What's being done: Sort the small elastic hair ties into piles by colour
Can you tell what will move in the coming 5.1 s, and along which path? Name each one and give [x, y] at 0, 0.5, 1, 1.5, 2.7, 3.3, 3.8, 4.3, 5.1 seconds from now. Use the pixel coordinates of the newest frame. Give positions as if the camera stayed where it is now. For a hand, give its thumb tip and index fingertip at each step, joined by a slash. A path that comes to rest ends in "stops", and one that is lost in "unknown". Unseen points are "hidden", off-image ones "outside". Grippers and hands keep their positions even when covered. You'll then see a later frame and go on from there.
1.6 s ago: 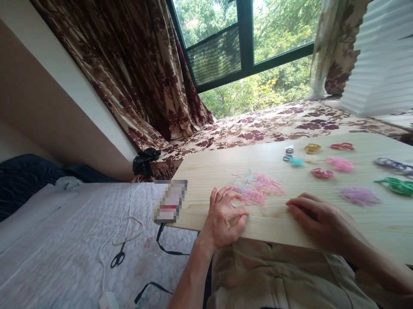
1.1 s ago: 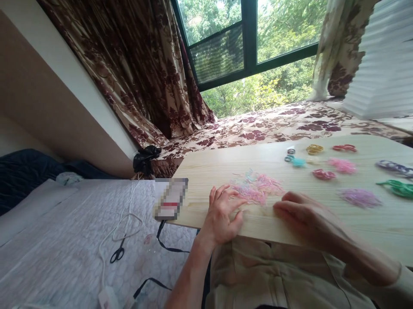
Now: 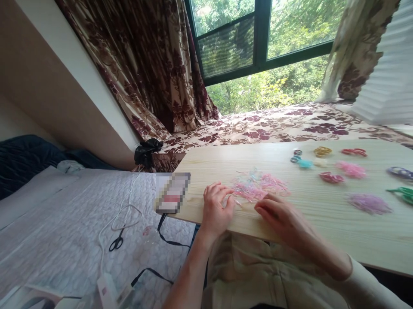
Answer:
small purple hair tie: [254, 207] [308, 212] [375, 197] hidden hidden hidden hidden hidden hidden
small pink hair tie: hidden hidden hidden hidden hidden [274, 201] [280, 201] [301, 220] [298, 213]
left hand: [229, 195]/[235, 192] [230, 195]/[235, 194] [230, 196]/[234, 195] [230, 195]/[235, 194] [239, 204]/[249, 197] [237, 202]/[244, 195] stops
right hand: [258, 204]/[259, 216] [315, 209]/[313, 220] [380, 195]/[377, 205] [373, 199]/[365, 204] [282, 202]/[271, 201] [279, 201]/[274, 204] [285, 200]/[286, 210] [316, 218]/[304, 217] [312, 208]/[301, 208]

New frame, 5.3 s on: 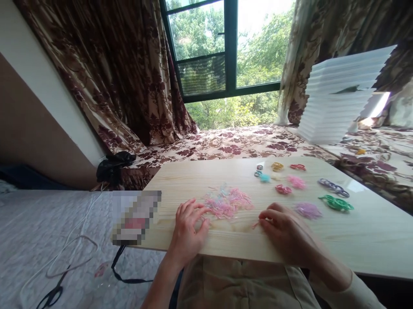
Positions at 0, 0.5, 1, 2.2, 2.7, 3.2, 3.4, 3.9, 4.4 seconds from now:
small pink hair tie: [256, 224] [255, 224] [308, 185] hidden hidden hidden hidden hidden hidden
left hand: [204, 218]/[210, 211] [204, 217]/[209, 211] [203, 217]/[209, 211] [229, 207]/[223, 195] [209, 191]/[214, 191] [209, 217]/[205, 199] [211, 207]/[213, 201] [209, 205]/[212, 199] [207, 208]/[211, 204]
right hand: [261, 216]/[259, 223] [261, 217]/[261, 228] [311, 181]/[311, 188] [256, 209]/[254, 210] [257, 208]/[253, 210] [258, 209]/[254, 210] [259, 209]/[253, 209] [256, 210]/[249, 209] [261, 214]/[251, 217]

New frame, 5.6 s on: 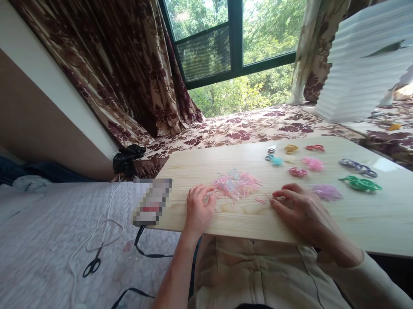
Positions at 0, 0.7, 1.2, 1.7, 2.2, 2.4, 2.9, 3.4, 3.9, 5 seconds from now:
small pink hair tie: [268, 197] [269, 200] [269, 199] [273, 198] [330, 163] [320, 162] hidden hidden hidden hidden
right hand: [273, 197]/[273, 198] [275, 195]/[275, 199] [275, 197]/[273, 202] [276, 195]/[276, 204] [329, 159]/[332, 167] [314, 159]/[320, 161] [324, 177]/[320, 182] [273, 200]/[270, 206] [264, 198]/[264, 204] [267, 198]/[268, 205]

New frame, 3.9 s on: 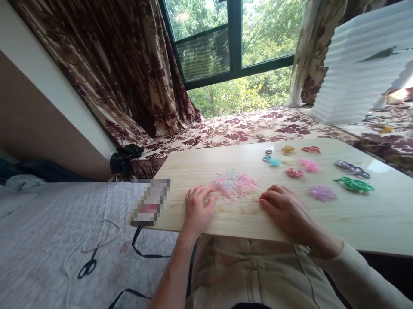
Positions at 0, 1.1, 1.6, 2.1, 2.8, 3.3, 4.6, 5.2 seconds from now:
small pink hair tie: [256, 201] [259, 201] [291, 178] [320, 157] hidden hidden hidden hidden
left hand: [211, 194]/[215, 190] [211, 194]/[215, 191] [212, 194]/[215, 191] [212, 194]/[214, 192] [210, 194]/[216, 190] [213, 196]/[218, 191] [205, 203]/[207, 204] [216, 193]/[219, 195]

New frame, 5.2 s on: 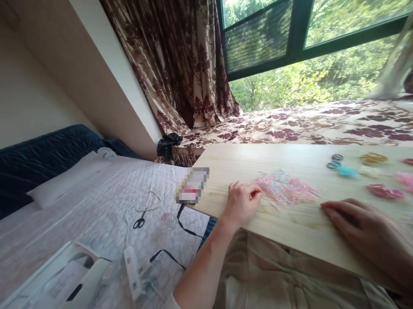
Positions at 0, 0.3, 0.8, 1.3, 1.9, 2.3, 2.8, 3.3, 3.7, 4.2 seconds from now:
small pale pink hair tie: hidden hidden hidden hidden [301, 213] [303, 214] [302, 213] [302, 213] [314, 220] [310, 224]
left hand: [261, 193]/[265, 196] [261, 194]/[268, 192] [270, 201]/[274, 197] [273, 201]/[278, 201] [278, 204]/[285, 206] [279, 205]/[287, 207] [277, 205]/[286, 206] stops
right hand: [327, 209]/[323, 209] [329, 207]/[323, 209] [291, 205]/[285, 205] [295, 205]/[290, 213] [326, 220]/[319, 223] [313, 216]/[308, 219] [309, 215]/[305, 219] [310, 211]/[307, 220] [318, 217]/[315, 226] [328, 224]/[320, 224]

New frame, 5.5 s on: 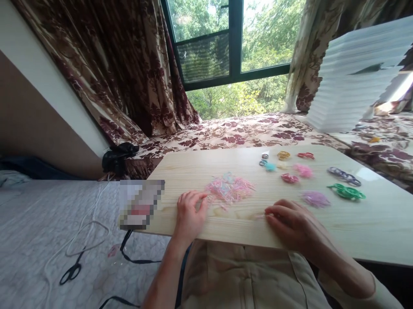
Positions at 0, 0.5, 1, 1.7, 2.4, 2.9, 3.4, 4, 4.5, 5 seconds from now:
small pale pink hair tie: [261, 215] [261, 213] [315, 182] hidden hidden hidden hidden hidden hidden hidden
left hand: [204, 198]/[208, 197] [203, 198]/[208, 197] [205, 198]/[209, 197] [204, 198]/[209, 197] [205, 199]/[209, 196] [204, 188]/[206, 184] [214, 185]/[215, 177] [210, 181]/[212, 179] stops
right hand: [269, 214]/[265, 216] [263, 210]/[263, 219] [313, 181]/[312, 188] [312, 172]/[312, 175] [255, 208]/[250, 204] [256, 206]/[250, 204] [257, 205]/[251, 200] [260, 191]/[253, 190] [254, 193]/[247, 192] [242, 196]/[233, 197]

